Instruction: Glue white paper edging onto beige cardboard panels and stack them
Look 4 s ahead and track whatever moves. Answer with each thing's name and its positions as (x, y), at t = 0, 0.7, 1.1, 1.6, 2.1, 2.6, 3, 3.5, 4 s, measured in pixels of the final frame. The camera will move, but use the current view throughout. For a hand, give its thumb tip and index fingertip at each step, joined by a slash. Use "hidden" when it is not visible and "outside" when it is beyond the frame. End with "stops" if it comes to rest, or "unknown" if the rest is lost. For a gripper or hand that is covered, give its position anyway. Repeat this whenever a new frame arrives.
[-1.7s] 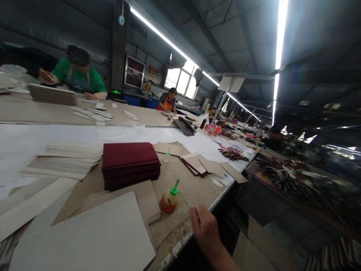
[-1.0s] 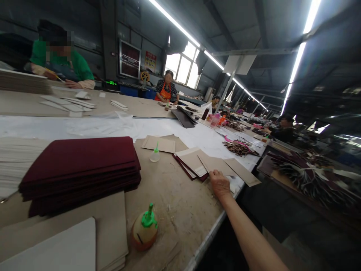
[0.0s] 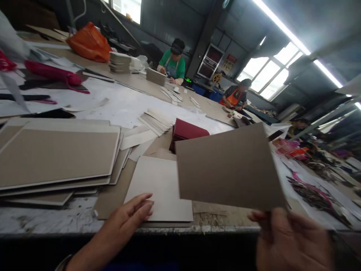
beige cardboard sheet: (228, 169) (156, 190) (159, 192) stops
left hand: (151, 202)/(153, 195) (126, 196)/(120, 207) (128, 200)/(121, 211) (129, 201)/(123, 210) (131, 202)/(122, 211) (131, 202)/(122, 212) (132, 200)/(122, 211) (131, 200)/(121, 212) (133, 200)/(120, 214)
right hand: (255, 208)/(257, 207) (188, 208)/(192, 221) (188, 210)/(192, 223) (189, 212)/(193, 224) (189, 212)/(193, 224) stops

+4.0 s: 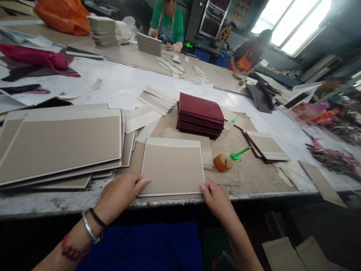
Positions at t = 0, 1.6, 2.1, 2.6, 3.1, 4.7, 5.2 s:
beige cardboard sheet: (172, 169) (174, 169) (174, 169) (174, 169) (176, 169) (182, 175) (173, 177)
white-lined maroon panel: (172, 166) (172, 166) (172, 166) (172, 166) (176, 165) (178, 174) (169, 174)

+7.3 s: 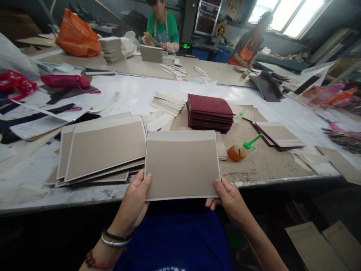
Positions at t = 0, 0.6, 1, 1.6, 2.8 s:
beige cardboard sheet: (182, 168) (185, 168) (189, 169) (199, 164) (189, 165)
white-lined maroon panel: (182, 164) (185, 165) (189, 166) (199, 160) (189, 162)
left hand: (156, 174)/(156, 165) (153, 169)/(157, 162) (170, 168)/(172, 172) unknown
right hand: (214, 180)/(207, 184) (212, 175)/(208, 184) (223, 176)/(222, 186) (232, 169)/(226, 175) unknown

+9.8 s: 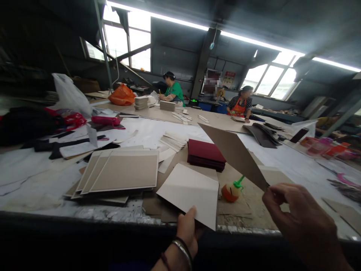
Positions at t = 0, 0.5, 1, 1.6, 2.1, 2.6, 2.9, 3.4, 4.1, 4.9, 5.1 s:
beige cardboard sheet: (234, 153) (226, 155) (200, 169) (200, 171) (191, 175) (186, 189) (186, 190) stops
left hand: (194, 206)/(193, 206) (195, 212)/(198, 224) (183, 199)/(183, 207) (175, 196)/(172, 197) (160, 185)/(157, 183) (163, 191)/(160, 195) (161, 193)/(159, 197) (159, 195)/(156, 199) (159, 194)/(157, 200) (161, 195)/(156, 199) (159, 195)/(156, 196)
right hand: (269, 192)/(271, 193) (232, 191)/(235, 194) (195, 200)/(196, 206) (186, 198)/(186, 206) (227, 207)/(226, 197) (211, 206)/(213, 209) (210, 208)/(212, 210) (209, 211)/(211, 211) (210, 215)/(210, 215) (212, 215)/(208, 218) (210, 214)/(208, 218)

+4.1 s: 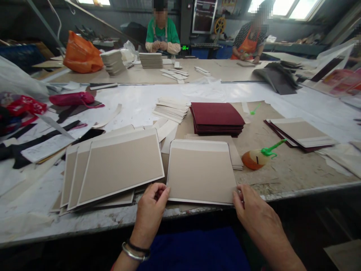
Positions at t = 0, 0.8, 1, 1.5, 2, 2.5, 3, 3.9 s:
beige cardboard sheet: (201, 174) (201, 175) (201, 176) (201, 175) (200, 176) (201, 177) (206, 177) (205, 181)
left hand: (170, 187)/(169, 191) (173, 189)/(168, 191) (171, 188)/(166, 187) (172, 188)/(166, 185) (174, 189)/(166, 185) (175, 189)/(167, 185) (174, 192)/(170, 191) (180, 198)/(180, 182)
right hand: (237, 194)/(238, 195) (241, 196)/(237, 200) (238, 195)/(236, 200) (237, 195)/(236, 199) (236, 196)/(234, 198) (248, 204)/(240, 203) (247, 195)/(246, 200) (242, 202)/(236, 200)

